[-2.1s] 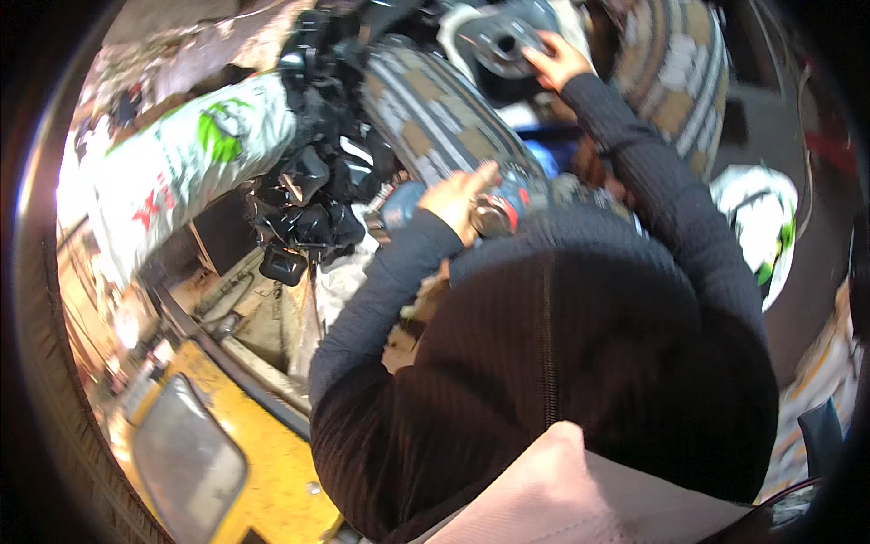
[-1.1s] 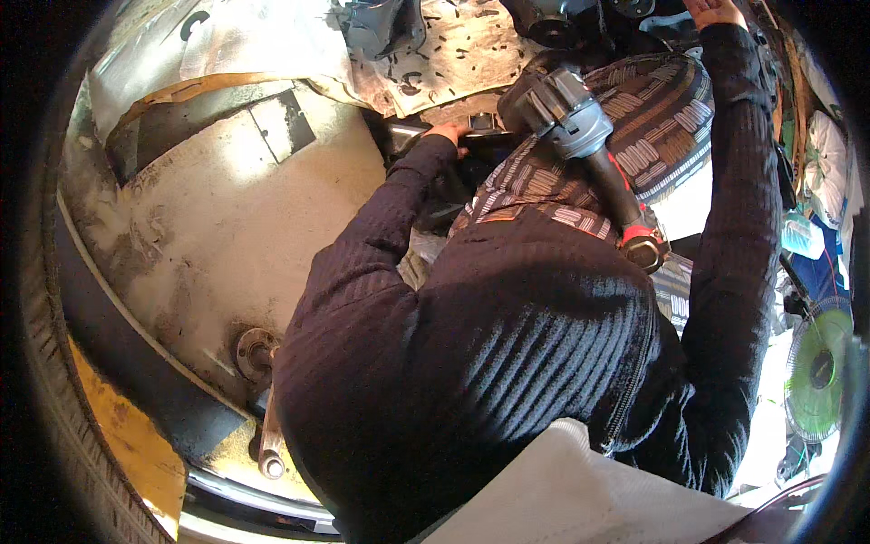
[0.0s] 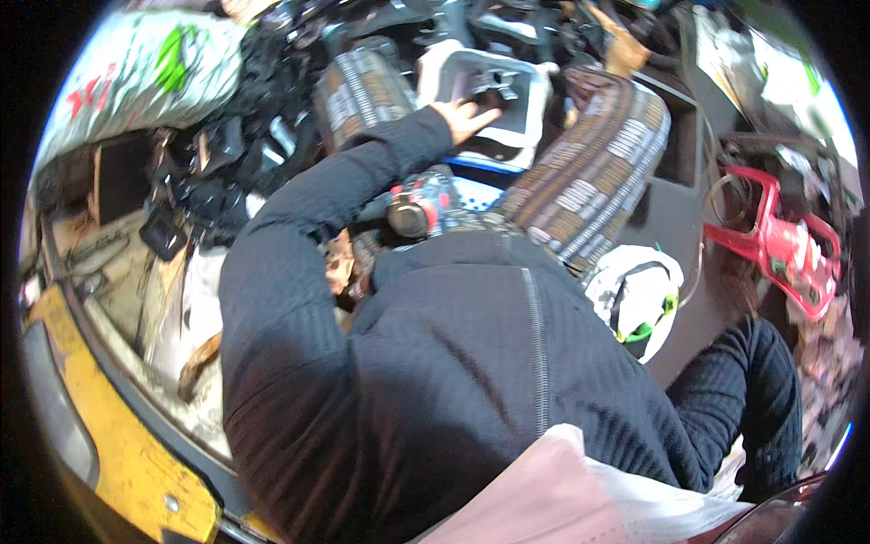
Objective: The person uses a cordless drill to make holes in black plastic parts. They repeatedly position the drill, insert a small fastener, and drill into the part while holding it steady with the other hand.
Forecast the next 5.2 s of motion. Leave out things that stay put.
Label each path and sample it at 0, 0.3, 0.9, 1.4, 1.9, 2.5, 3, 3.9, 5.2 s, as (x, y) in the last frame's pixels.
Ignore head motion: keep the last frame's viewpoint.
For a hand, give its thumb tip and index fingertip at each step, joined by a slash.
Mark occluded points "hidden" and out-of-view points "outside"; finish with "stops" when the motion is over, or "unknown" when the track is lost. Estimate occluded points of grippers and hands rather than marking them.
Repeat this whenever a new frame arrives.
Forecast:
round black flange with holes: hidden hidden hidden (623, 124) (637, 77) (495, 93) stops
left hand: (468, 133)/(500, 113) (569, 165)/(621, 64) outside (404, 136)/(401, 97) (489, 83)/(485, 36) (475, 90)/(471, 68) (465, 86)/(458, 61) (461, 83)/(454, 59) (438, 63)/(432, 43)

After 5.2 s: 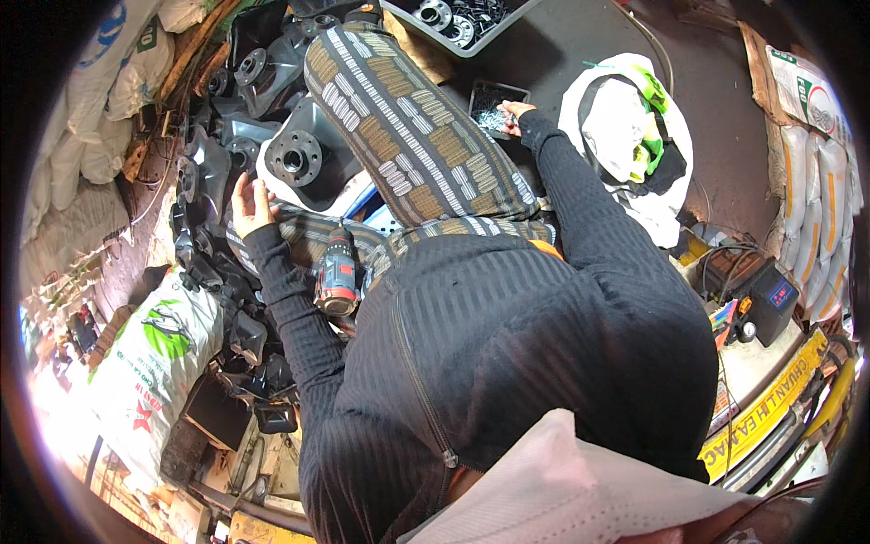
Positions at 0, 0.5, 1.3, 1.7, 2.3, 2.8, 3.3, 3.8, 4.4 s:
blue and red cordless drill: (337, 276) (337, 276) (337, 276) (337, 276) (337, 276) (337, 276) (337, 276) (316, 271) (222, 216)
handful of small metal screws: (500, 120) (506, 78) hidden hidden hidden hidden hidden hidden hidden
left hand: (260, 183)/(244, 175) (285, 175)/(267, 155) (274, 178)/(270, 178) (290, 159)/(281, 160) (277, 164)/(279, 158) (276, 163)/(281, 158) (290, 278)/(282, 259) (333, 284)/(311, 245) (248, 227)/(225, 206)
right hand: (501, 98)/(498, 107) (495, 42)/(507, 64) (331, 113)/(326, 119) (315, 140)/(326, 134) (300, 139)/(312, 138) (303, 140)/(314, 137) (309, 138)/(320, 133) (314, 137)/(328, 131) (315, 146)/(330, 142)

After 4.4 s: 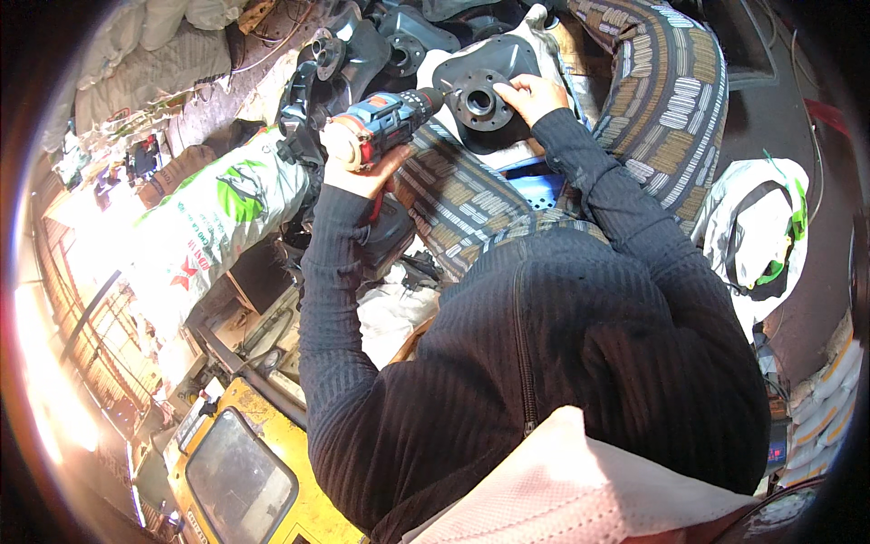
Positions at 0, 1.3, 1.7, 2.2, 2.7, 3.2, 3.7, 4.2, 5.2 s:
blue and red cordless drill: (377, 128) (389, 117) (398, 116) (402, 118) (406, 119) (391, 115) (402, 124) (401, 142) (404, 185)
round black flange with holes: (481, 101) (478, 103) (478, 108) (478, 106) (480, 106) (475, 104) (478, 119) (484, 111) (482, 102)
left hand: (402, 151)/(381, 116) (405, 146)/(393, 112) (397, 150)/(387, 129) (396, 146)/(388, 123) (400, 152)/(403, 110) (385, 154)/(381, 131) (383, 149)/(394, 121) (401, 152)/(410, 129) (437, 214)/(428, 183)
right hand: (497, 90)/(511, 91) (493, 94)/(506, 97) (495, 100)/(507, 103) (494, 100)/(506, 102) (495, 93)/(506, 95) (492, 93)/(496, 97) (495, 112)/(510, 117) (497, 105)/(512, 112) (507, 98)/(485, 90)

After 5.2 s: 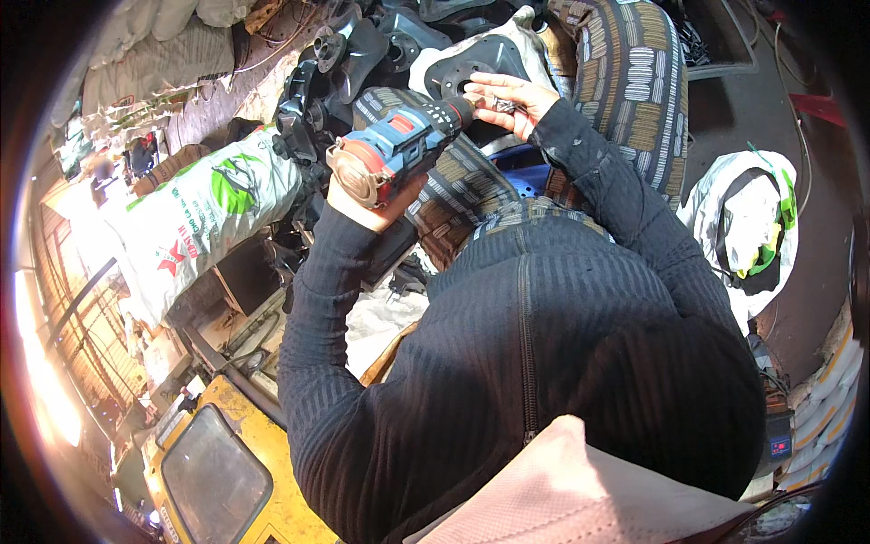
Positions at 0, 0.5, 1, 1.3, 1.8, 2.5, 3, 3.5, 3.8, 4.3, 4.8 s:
blue and red cordless drill: (390, 150) (385, 144) (387, 153) (382, 153) (377, 144) (368, 120) (391, 111) (414, 95) (418, 91) (425, 109) (408, 132)
round black flange with holes: (469, 86) (469, 86) (469, 86) (469, 86) (469, 86) (473, 96) (473, 97) (474, 100) (474, 102) (474, 104) (467, 87)
handful of small metal screws: (506, 106) (500, 114) (502, 117) (504, 118) hidden hidden hidden hidden hidden hidden (530, 104)
left hand: (421, 183)/(413, 152) (410, 181)/(401, 151) (409, 190)/(402, 156) (403, 194)/(394, 166) (395, 189)/(387, 161) (389, 157)/(386, 124) (404, 142)/(399, 109) (415, 123)/(411, 99) (403, 124)/(402, 99) (413, 134)/(415, 98) (437, 171)/(435, 134)
right hand: (492, 85)/(472, 79) (489, 112)/(470, 80) (494, 125)/(468, 86) (491, 110)/(467, 93) (489, 106)/(479, 105) (488, 78)/(497, 86) (492, 80)/(494, 91) (489, 83)/(491, 94) (486, 87)/(489, 97) (482, 94)/(486, 108) (524, 80)/(508, 70)

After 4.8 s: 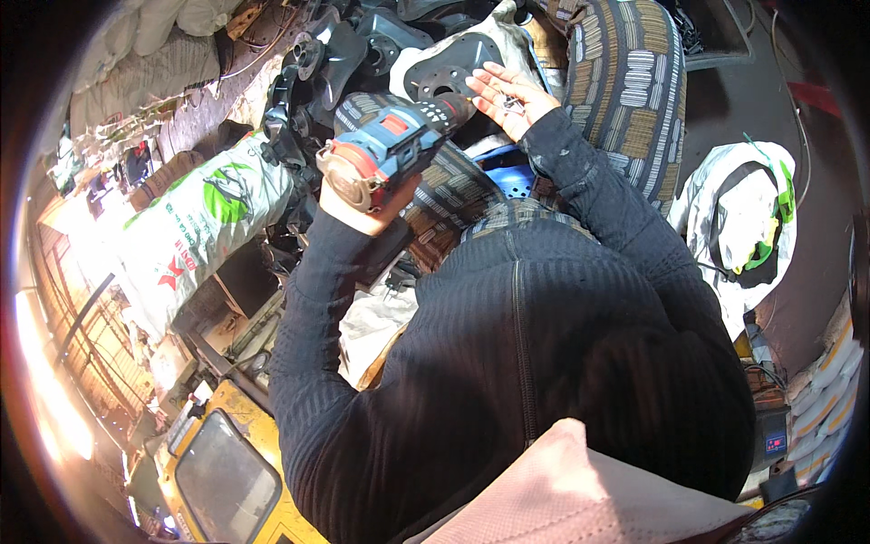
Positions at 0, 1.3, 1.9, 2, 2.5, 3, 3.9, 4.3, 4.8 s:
blue and red cordless drill: (383, 148) (386, 164) (388, 167) (381, 156) (398, 144) (419, 149) (387, 179) (416, 178) (428, 167)
handful of small metal screws: (513, 103) (496, 115) (495, 113) (509, 107) (517, 106) (535, 113) (578, 132) (697, 271) (739, 381)
left hand: (415, 185)/(410, 148) (407, 186)/(408, 163) (394, 190)/(401, 158) (394, 180)/(398, 153) (408, 177)/(393, 147) (394, 133)/(418, 130) (402, 206)/(403, 175) (425, 178)/(432, 154) (439, 175)/(450, 155)
right hand: (505, 79)/(488, 69) (483, 93)/(470, 83) (488, 90)/(473, 87) (503, 86)/(488, 83) (510, 87)/(498, 79) (471, 94)/(470, 96) (557, 110)/(540, 85) (713, 248)/(705, 227) (732, 439)/(726, 430)

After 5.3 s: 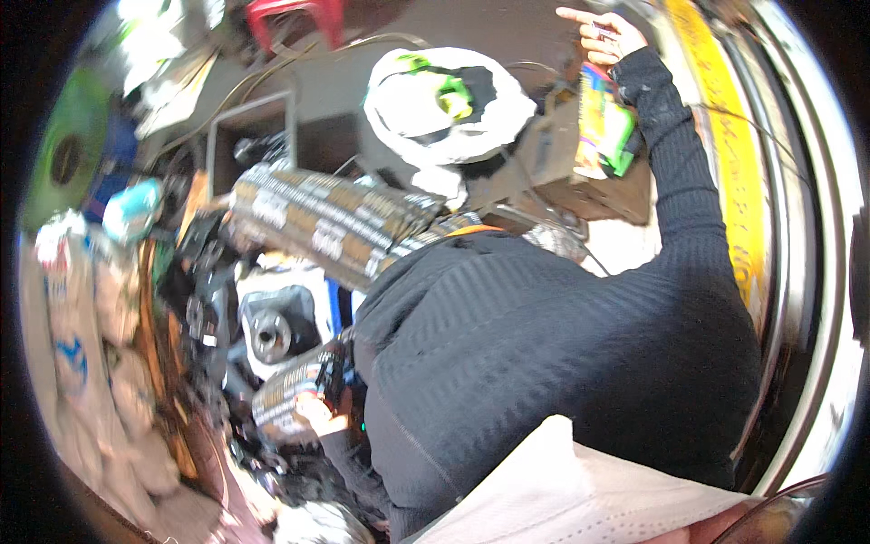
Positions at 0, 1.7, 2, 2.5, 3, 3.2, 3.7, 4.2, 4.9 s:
blue and red cordless drill: (328, 384) (318, 430) (314, 421) (309, 408) (320, 406) (312, 402) (306, 419) (284, 407) (272, 403)
left hand: (333, 382)/(318, 366) (340, 416)/(320, 410) (331, 414)/(312, 409) (331, 412)/(306, 407) (323, 403)/(314, 390) (323, 402)/(308, 391) (337, 425)/(313, 422) (306, 419)/(295, 414) (277, 423)/(251, 393)
right hand: (591, 14)/(556, 9) (290, 341)/(300, 347) (294, 315)/(303, 330) (281, 318)/(285, 318) (287, 326)/(300, 325) (290, 325)/(302, 324) (274, 319)/(288, 317) (262, 336)/(275, 329) (263, 337)/(275, 329)

